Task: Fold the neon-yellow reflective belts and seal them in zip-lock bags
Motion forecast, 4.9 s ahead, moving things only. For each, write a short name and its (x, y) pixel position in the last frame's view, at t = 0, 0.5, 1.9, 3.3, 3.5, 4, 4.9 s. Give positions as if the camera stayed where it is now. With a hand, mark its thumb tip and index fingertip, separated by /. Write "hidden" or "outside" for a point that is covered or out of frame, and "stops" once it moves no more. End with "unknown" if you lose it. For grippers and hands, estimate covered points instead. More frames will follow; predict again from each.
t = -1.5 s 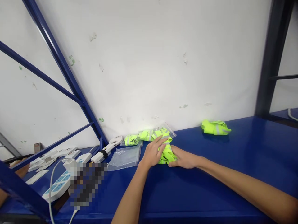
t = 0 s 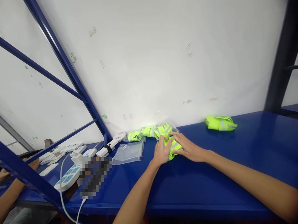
neon-yellow reflective belt: (173, 148) (174, 146) (168, 150) (169, 144) (173, 138) (169, 148) (166, 145)
clear zip-lock bag: (128, 152) (128, 152) (128, 152) (144, 144) (150, 144) (149, 151) (148, 147)
left hand: (170, 140)/(169, 142) (167, 139)/(167, 135) (163, 136)/(162, 133) (159, 147)/(159, 135) (169, 152)/(166, 135) (173, 157)/(165, 135) (164, 155)/(164, 136)
right hand: (174, 151)/(171, 144) (171, 140)/(174, 140) (164, 142)/(163, 143) (168, 135)/(168, 134) (173, 131)/(173, 129) (167, 143)/(164, 140) (165, 144)/(168, 136)

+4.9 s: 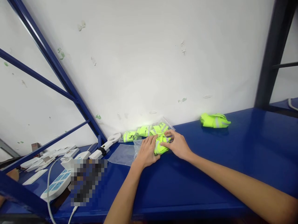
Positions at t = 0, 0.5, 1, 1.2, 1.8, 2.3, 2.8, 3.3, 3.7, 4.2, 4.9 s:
neon-yellow reflective belt: (162, 144) (157, 144) (147, 149) (146, 149) (151, 152) (151, 152) (152, 154) stops
clear zip-lock bag: (143, 148) (144, 149) (148, 149) (147, 148) (151, 151) (150, 152) (151, 152) stops
left hand: (160, 155)/(159, 136) (160, 150)/(153, 133) (161, 152)/(162, 136) (163, 152)/(167, 137) (160, 137)/(159, 136) (157, 135)/(157, 140) (162, 137)/(162, 140) (160, 137)/(159, 141) (158, 136)/(158, 140) (159, 137)/(160, 139) (162, 144)/(162, 138)
right hand: (161, 144)/(163, 135) (161, 148)/(157, 142) (163, 152)/(158, 157) (164, 158)/(162, 160) (161, 147)/(157, 141) (161, 149)/(158, 142) (161, 149)/(164, 152) (162, 146)/(162, 142) (162, 145)/(164, 151) (161, 145)/(164, 149) (163, 143)/(163, 147)

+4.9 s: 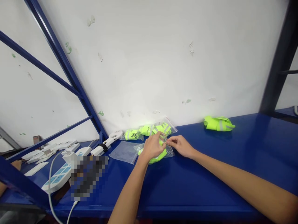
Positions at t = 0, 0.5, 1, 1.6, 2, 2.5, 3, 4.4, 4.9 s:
left hand: (164, 143)/(165, 137) (162, 143)/(163, 137) (160, 135)/(160, 137) (161, 134)/(162, 137) (159, 134)/(162, 134) (163, 137)/(166, 138) stops
right hand: (166, 142)/(166, 146) (165, 148)/(164, 146) (163, 145)/(167, 152) (164, 141)/(161, 139) (166, 138)/(163, 136) (168, 136)/(167, 141) (165, 141)/(164, 142) (166, 143)/(164, 145) (167, 143)/(166, 146)

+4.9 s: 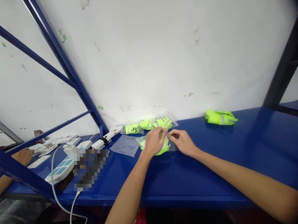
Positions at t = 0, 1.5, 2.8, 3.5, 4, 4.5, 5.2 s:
left hand: (165, 131)/(166, 134) (164, 129)/(165, 130) (163, 134)/(165, 129) (162, 133)/(163, 127) (163, 133)/(164, 127) (163, 134)/(166, 127) (165, 134)/(167, 127)

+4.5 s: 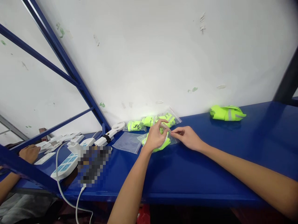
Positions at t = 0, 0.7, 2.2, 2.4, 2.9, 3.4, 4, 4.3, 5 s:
neon-yellow reflective belt: (159, 144) (160, 142) (164, 143) (165, 143) (163, 144) (161, 142) (160, 142) (160, 140) (193, 111)
clear zip-lock bag: (160, 141) (161, 140) (165, 141) (166, 141) (164, 141) (162, 140) (161, 139) (161, 137) (196, 108)
left hand: (166, 130)/(169, 123) (168, 130)/(170, 123) (169, 131)/(172, 124) (169, 131)/(172, 124) (167, 129)/(169, 123) (168, 128)/(168, 121) (163, 126)/(164, 120) (163, 125)/(162, 117) (154, 125)/(154, 121)
right hand: (171, 134)/(170, 136) (171, 134)/(171, 137) (171, 132)/(171, 134) (172, 133)/(173, 137) (173, 137)/(174, 139) (173, 137)/(176, 142) (172, 138)/(174, 140) (173, 134)/(173, 137) (202, 110)/(207, 112)

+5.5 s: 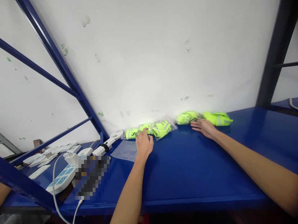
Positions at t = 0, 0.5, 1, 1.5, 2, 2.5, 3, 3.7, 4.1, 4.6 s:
neon-yellow reflective belt: (217, 119) (220, 117) (219, 118) (198, 107) (179, 142) (210, 169) (206, 169) (193, 166) stops
clear zip-lock bag: (125, 151) (131, 149) (138, 151) stops
left hand: (148, 136)/(148, 131) (151, 140)/(148, 142) (160, 143)/(159, 142) (164, 136)/(165, 132) (170, 143)/(173, 140) (182, 157)/(180, 151) (172, 142)/(168, 130) (163, 134)/(161, 131) unknown
right hand: (196, 120)/(196, 119) (206, 116)/(205, 110) (208, 124)/(214, 115) (198, 118)/(200, 110) (185, 130)/(182, 131) (183, 138)/(177, 135) (185, 141)/(175, 131) (182, 128)/(175, 132) (179, 133)/(174, 129) (183, 131)/(173, 131)

